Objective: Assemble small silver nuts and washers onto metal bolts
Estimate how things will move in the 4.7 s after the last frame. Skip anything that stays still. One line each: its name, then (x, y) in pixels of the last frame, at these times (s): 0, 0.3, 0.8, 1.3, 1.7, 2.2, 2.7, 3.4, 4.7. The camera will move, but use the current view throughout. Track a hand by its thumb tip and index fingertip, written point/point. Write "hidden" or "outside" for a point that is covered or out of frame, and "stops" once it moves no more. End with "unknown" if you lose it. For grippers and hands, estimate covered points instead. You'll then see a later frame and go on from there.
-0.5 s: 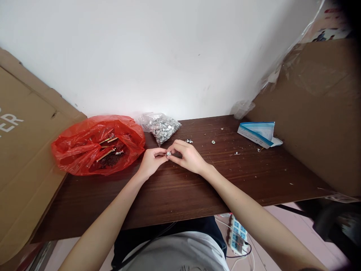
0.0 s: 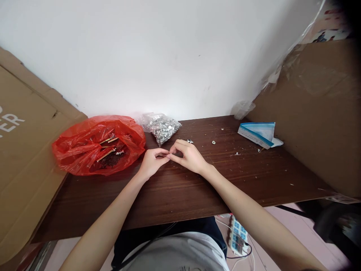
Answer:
left hand: (172, 158)/(172, 154) (171, 157)/(171, 153) (171, 155)/(167, 147) (171, 157)/(170, 149) (171, 156)/(169, 149) (169, 154)/(168, 148) (170, 155)/(168, 149) (169, 153)/(167, 146) (168, 151)/(166, 146)
right hand: (169, 155)/(171, 155) (170, 155)/(167, 153) (169, 154)/(170, 154) (170, 150)/(171, 152) (169, 151)/(169, 150) (170, 152)/(171, 149) (170, 152)/(170, 150) (168, 152)/(169, 150) (171, 150)/(169, 146)

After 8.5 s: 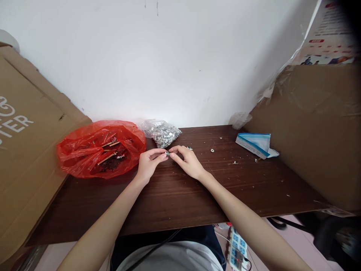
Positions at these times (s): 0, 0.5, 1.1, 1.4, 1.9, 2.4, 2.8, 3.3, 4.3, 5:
right hand: (171, 155)/(170, 154) (170, 156)/(170, 159) (171, 155)/(169, 155) (170, 156)/(169, 157) (170, 155)/(169, 155) (171, 154)/(172, 160) (170, 156)/(170, 155) (170, 156)/(170, 154) (170, 155)/(173, 162) (170, 156)/(171, 156)

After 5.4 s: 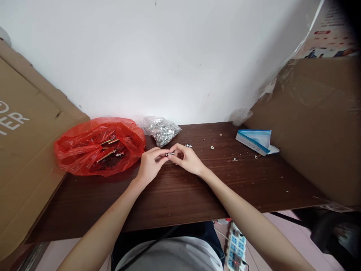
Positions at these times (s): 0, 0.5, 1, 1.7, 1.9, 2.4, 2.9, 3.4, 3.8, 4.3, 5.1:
right hand: (168, 155)/(171, 154) (169, 152)/(173, 160) (170, 152)/(173, 160) (169, 153)/(174, 159) (170, 152)/(175, 161) (171, 151)/(175, 159) (171, 152)/(174, 160) (170, 153)/(173, 161) (170, 154)/(170, 154) (169, 156)/(171, 151) (171, 153)/(172, 150)

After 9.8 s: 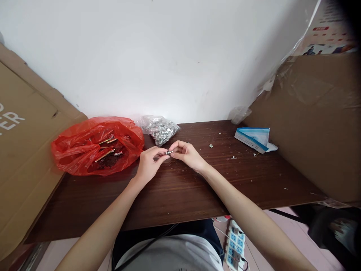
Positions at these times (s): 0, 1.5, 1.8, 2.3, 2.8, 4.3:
small silver bolt with nut and washer: (169, 152) (170, 152) (168, 153) (169, 152) (165, 151) (166, 160)
right hand: (169, 154)/(170, 151) (168, 156)/(169, 150) (169, 154)/(169, 150) (169, 155)/(170, 150) (168, 154)/(169, 149) (169, 159)/(170, 160)

